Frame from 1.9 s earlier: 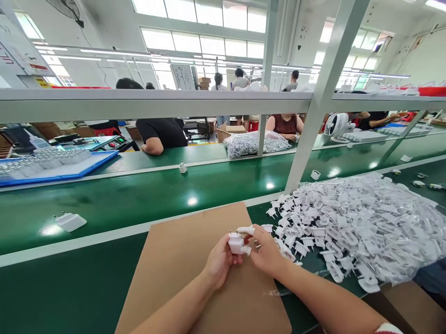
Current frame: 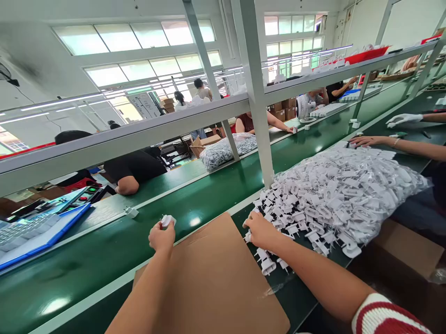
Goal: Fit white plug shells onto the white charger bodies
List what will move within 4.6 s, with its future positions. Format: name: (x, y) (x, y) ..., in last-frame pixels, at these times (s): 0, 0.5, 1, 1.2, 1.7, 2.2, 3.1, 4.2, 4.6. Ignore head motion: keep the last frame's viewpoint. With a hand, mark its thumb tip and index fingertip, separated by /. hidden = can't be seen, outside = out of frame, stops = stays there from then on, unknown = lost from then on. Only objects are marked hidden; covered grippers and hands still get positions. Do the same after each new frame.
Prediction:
white charger with plug: (167, 221) (149, 244) stops
white charger body: (275, 169) (275, 169) (275, 169) (275, 169) (275, 169) (275, 169) (275, 169) (210, 264) (221, 272)
white two-pin plug shell: hidden hidden hidden hidden (242, 251) (234, 274) (213, 265) (194, 272) (189, 287)
left hand: (172, 223)/(165, 223) (176, 228)/(148, 231) (219, 259)/(205, 248) (219, 258)/(206, 247) (214, 258)/(207, 248) (215, 259)/(207, 249) (218, 255)/(211, 247) (224, 264)/(222, 255) (234, 273)/(231, 264)
right hand: (255, 235)/(245, 229) (256, 232)/(250, 227) (258, 229)/(248, 228) (257, 228)/(248, 229) (241, 252)/(234, 255) (243, 278)/(234, 285) (228, 255)/(226, 250) (226, 252)/(225, 246) (228, 258)/(224, 246)

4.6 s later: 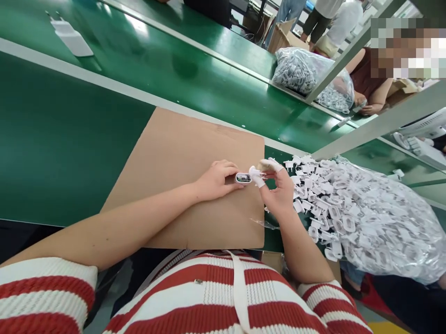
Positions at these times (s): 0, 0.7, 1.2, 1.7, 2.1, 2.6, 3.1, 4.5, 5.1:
white charger body: (242, 178) (227, 177) (236, 180) (277, 218) (258, 132) (220, 92) outside stops
white two-pin plug shell: (254, 173) (216, 170) (241, 183) (310, 235) (263, 129) (220, 84) outside stops
left hand: (245, 187)/(244, 178) (244, 184)/(243, 179) (245, 185)/(242, 180) (241, 187)/(250, 173) (232, 139)/(232, 135) (213, 99)/(199, 85) (246, 173)/(247, 159) (246, 176)/(242, 173) (244, 175)/(242, 169)
right hand: (256, 175)/(260, 164) (252, 180)/(241, 172) (252, 182)/(242, 176) (248, 182)/(247, 175) (262, 178)/(263, 161) (268, 179)/(262, 168) (253, 174)/(249, 161) (251, 176)/(249, 171) (247, 178)/(249, 168)

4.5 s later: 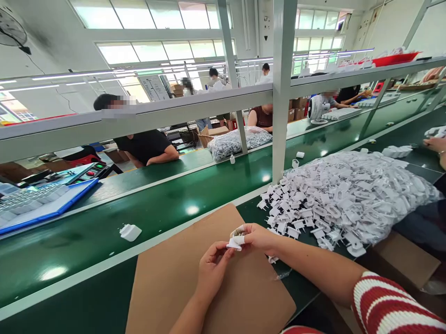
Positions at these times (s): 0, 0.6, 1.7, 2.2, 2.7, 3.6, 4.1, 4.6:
white charger body: (295, 163) (295, 163) (295, 163) (295, 163) (295, 163) (295, 163) (244, 184) (220, 248)
white two-pin plug shell: (234, 243) (234, 245) (231, 246) (229, 248) (230, 247) (241, 237) (244, 245) (229, 235)
left hand: (232, 249)/(232, 247) (232, 247)/(230, 243) (230, 250)/(232, 250) (229, 246)/(231, 248) (234, 251)/(236, 257) (225, 228)/(220, 223) (250, 188)/(243, 186) (236, 243)/(236, 235)
right hand: (235, 245)/(233, 241) (233, 250)/(231, 239) (234, 248)/(233, 239) (232, 256)/(230, 242) (234, 243)/(238, 245) (243, 241)/(241, 238) (253, 247)/(245, 248) (240, 225)/(239, 222)

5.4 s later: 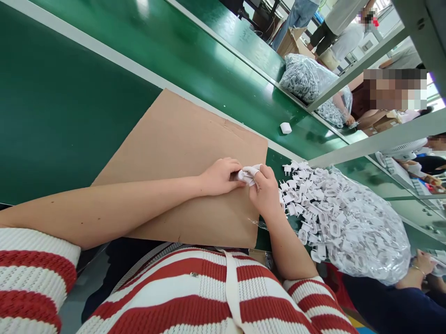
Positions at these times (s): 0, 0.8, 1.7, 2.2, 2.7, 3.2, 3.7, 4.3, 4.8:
white charger body: (238, 175) (312, 153) hidden hidden hidden hidden hidden hidden hidden
white two-pin plug shell: (245, 174) (297, 146) hidden hidden hidden hidden hidden hidden hidden
white charger body: (286, 128) (286, 128) (286, 128) (266, 129) (237, 129) (238, 176) (237, 179) stops
white two-pin plug shell: hidden hidden (272, 172) (263, 175) (275, 167) (260, 169) (246, 175) (257, 174) (253, 171)
left hand: (247, 183)/(245, 179) (245, 150)/(244, 143) (262, 101)/(260, 92) (260, 110)/(256, 103) (244, 126)/(248, 125) (251, 187)/(255, 161) (249, 183)/(245, 177) (249, 192)/(252, 167) (247, 185)/(251, 172)
right hand: (253, 179)/(244, 173) (278, 173)/(279, 161) (275, 173)/(272, 161) (266, 181)/(259, 170) (278, 169)/(274, 161) (264, 173)/(261, 163) (256, 180)/(249, 169) (257, 172)/(259, 167) (259, 175)/(255, 166)

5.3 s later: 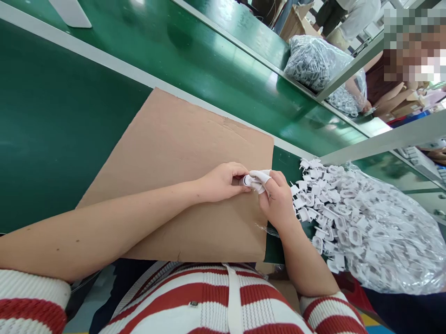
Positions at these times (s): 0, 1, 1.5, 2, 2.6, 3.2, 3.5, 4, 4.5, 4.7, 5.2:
white charger body: (241, 181) (243, 181) (243, 181) (243, 180) (248, 155) (250, 174) (248, 175) (247, 175) (250, 175) (247, 174) (243, 152)
white two-pin plug shell: (249, 180) (249, 180) (248, 179) (247, 177) (244, 143) (254, 173) (253, 174) (252, 174) (252, 172) (249, 169) (243, 150)
left hand: (253, 190)/(254, 184) (251, 191)/(252, 186) (251, 192)/(251, 187) (253, 193)/(254, 181) (261, 149)/(256, 153) (257, 185)/(261, 175) (257, 186)/(255, 178) (255, 186)/(254, 164) (251, 181)/(258, 173) (251, 182)/(256, 175) (254, 161)/(250, 154)
right hand: (261, 184)/(251, 175) (264, 189)/(259, 193) (262, 188)/(255, 191) (260, 187)/(250, 184) (253, 184)/(276, 157) (259, 179)/(258, 168) (259, 179)/(254, 170) (262, 181)/(254, 175) (255, 179)/(259, 162) (259, 182)/(256, 169) (263, 180)/(262, 165)

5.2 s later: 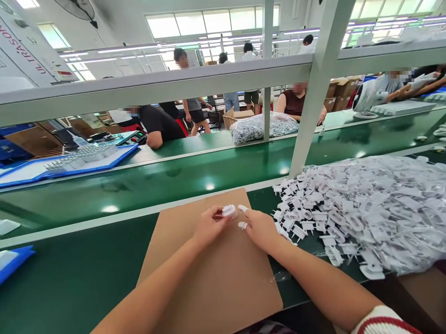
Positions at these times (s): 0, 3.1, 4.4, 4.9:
white charger body: (228, 212) (113, 202) stops
white two-pin plug shell: (229, 209) (106, 200) stops

